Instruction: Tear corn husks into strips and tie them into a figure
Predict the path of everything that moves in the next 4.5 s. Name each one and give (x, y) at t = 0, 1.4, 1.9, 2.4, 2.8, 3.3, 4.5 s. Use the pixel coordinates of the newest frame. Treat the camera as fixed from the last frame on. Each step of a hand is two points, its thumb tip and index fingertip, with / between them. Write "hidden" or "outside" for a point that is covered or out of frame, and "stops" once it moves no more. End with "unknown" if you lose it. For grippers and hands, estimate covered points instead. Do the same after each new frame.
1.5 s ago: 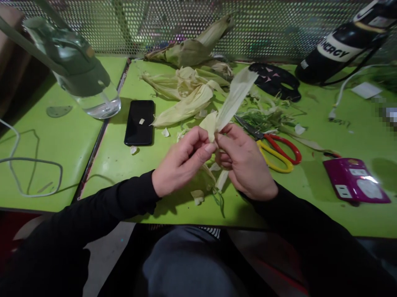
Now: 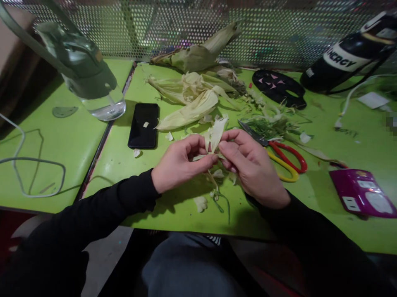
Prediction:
knotted corn husk strips: (212, 149) (210, 157) (220, 162) (227, 174) (222, 168) (221, 170) (219, 158)
left hand: (232, 160)/(211, 154) (223, 149)/(209, 146) (230, 165)/(221, 166) (234, 180)/(226, 181) (239, 178)/(223, 171) (234, 185)/(221, 173) (222, 165)/(222, 162)
right hand: (216, 142)/(217, 142) (205, 161)/(214, 173) (222, 147)/(215, 148) (227, 162)/(210, 156) (225, 160)/(225, 164) (220, 152)/(218, 159) (223, 157)/(221, 146)

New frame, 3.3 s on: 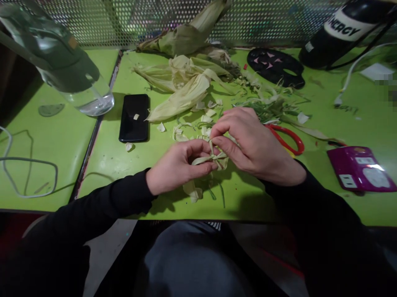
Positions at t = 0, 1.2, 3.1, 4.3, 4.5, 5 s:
knotted corn husk strips: (213, 157) (210, 144) (201, 129) (200, 138) (205, 133) (200, 128)
left hand: (226, 170)/(213, 160) (213, 151)/(213, 147) (199, 125)/(205, 129) (205, 129)/(198, 127) (209, 136)/(201, 132) (202, 129)/(193, 127)
right hand: (211, 138)/(210, 145) (214, 142)/(211, 131) (215, 115)/(206, 128) (202, 140)/(197, 139) (209, 124)/(208, 128) (201, 132)/(204, 135)

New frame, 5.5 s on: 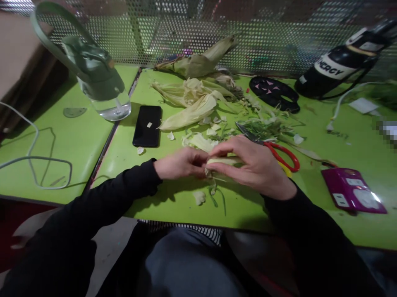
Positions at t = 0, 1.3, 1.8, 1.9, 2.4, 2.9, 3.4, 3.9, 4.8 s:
knotted corn husk strips: (208, 163) (217, 160) (217, 161) (217, 161) (215, 153) (214, 149) (215, 153) (214, 153) (219, 150)
left hand: (210, 175)/(210, 172) (217, 170)/(220, 166) (215, 167)/(214, 163) (217, 166)/(214, 162) (219, 158)/(209, 156) (212, 151)/(206, 151) (214, 158)/(208, 157) (213, 158)/(208, 159) (218, 159)/(217, 162)
right hand: (209, 162)/(211, 156) (228, 146)/(238, 134) (229, 148)/(241, 135) (228, 147)/(242, 135) (220, 149)/(221, 114) (234, 150)/(241, 103) (220, 151)/(216, 128) (216, 150)/(212, 131) (222, 132)/(215, 139)

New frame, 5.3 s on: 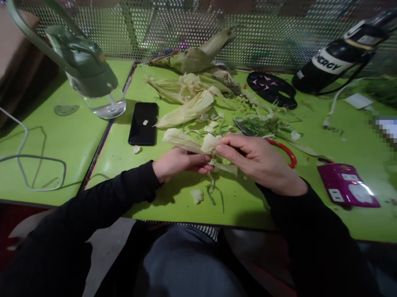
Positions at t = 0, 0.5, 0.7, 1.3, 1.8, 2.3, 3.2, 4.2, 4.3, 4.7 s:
knotted corn husk strips: (209, 151) (210, 150) (208, 150) (211, 152) (210, 151) (211, 151) (203, 139) (203, 134) (205, 135) (209, 146)
left hand: (211, 159)/(214, 159) (213, 150)/(215, 157) (210, 149)/(215, 158) (208, 153)/(210, 157) (219, 161)/(216, 160) (214, 159)/(216, 160) (206, 146)/(207, 146) (205, 136)/(204, 136) (209, 138)/(206, 140) (208, 148)/(213, 149)
right hand: (214, 145)/(216, 155) (216, 145)/(203, 140) (210, 155)/(199, 145) (219, 145)/(207, 144) (217, 149)/(211, 149) (217, 154)/(214, 158) (205, 150)/(205, 147) (183, 188)/(183, 185) (196, 171)/(201, 161) (220, 131)/(217, 145)

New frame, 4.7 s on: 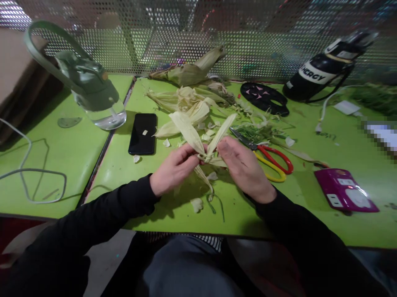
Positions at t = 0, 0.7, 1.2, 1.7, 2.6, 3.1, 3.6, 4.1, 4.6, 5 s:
knotted corn husk strips: (205, 155) (201, 153) (205, 160) (213, 163) (203, 153) stops
left hand: (204, 158)/(209, 158) (218, 161)/(208, 158) (215, 166)/(211, 173) (218, 172)/(223, 177) (203, 157)/(212, 157) (202, 151)/(200, 157) (201, 151)/(202, 158) (205, 155)/(203, 158) (203, 153)/(198, 163) (208, 156)/(196, 165)
right hand: (215, 141)/(213, 154) (221, 141)/(221, 144) (213, 149)/(212, 151) (209, 153)/(214, 157) (212, 144)/(198, 153) (211, 151)/(211, 154) (210, 153)/(207, 156) (208, 153)/(206, 155) (207, 153)/(206, 155) (207, 149)/(205, 147)

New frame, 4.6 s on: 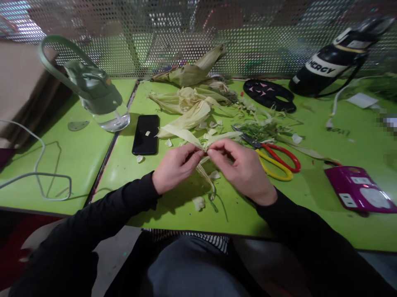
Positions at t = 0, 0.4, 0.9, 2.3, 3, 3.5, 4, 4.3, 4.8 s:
knotted corn husk strips: (205, 149) (205, 150) (206, 150) (203, 146) (205, 151) (212, 155) (215, 157) (217, 159) (216, 161)
left hand: (204, 152)/(199, 162) (208, 155)/(197, 164) (206, 152)/(200, 154) (200, 148)/(202, 149) (211, 151)/(206, 156) (217, 161)/(211, 163) (220, 165)/(214, 166) (220, 167)/(211, 170) (220, 165)/(216, 169)
right hand: (207, 151)/(207, 154) (207, 147)/(205, 146) (210, 144)/(205, 134) (206, 153)/(209, 149) (210, 154)/(211, 158) (214, 145)/(212, 147) (215, 149)/(218, 152) (218, 146)/(219, 147) (216, 145)/(216, 158)

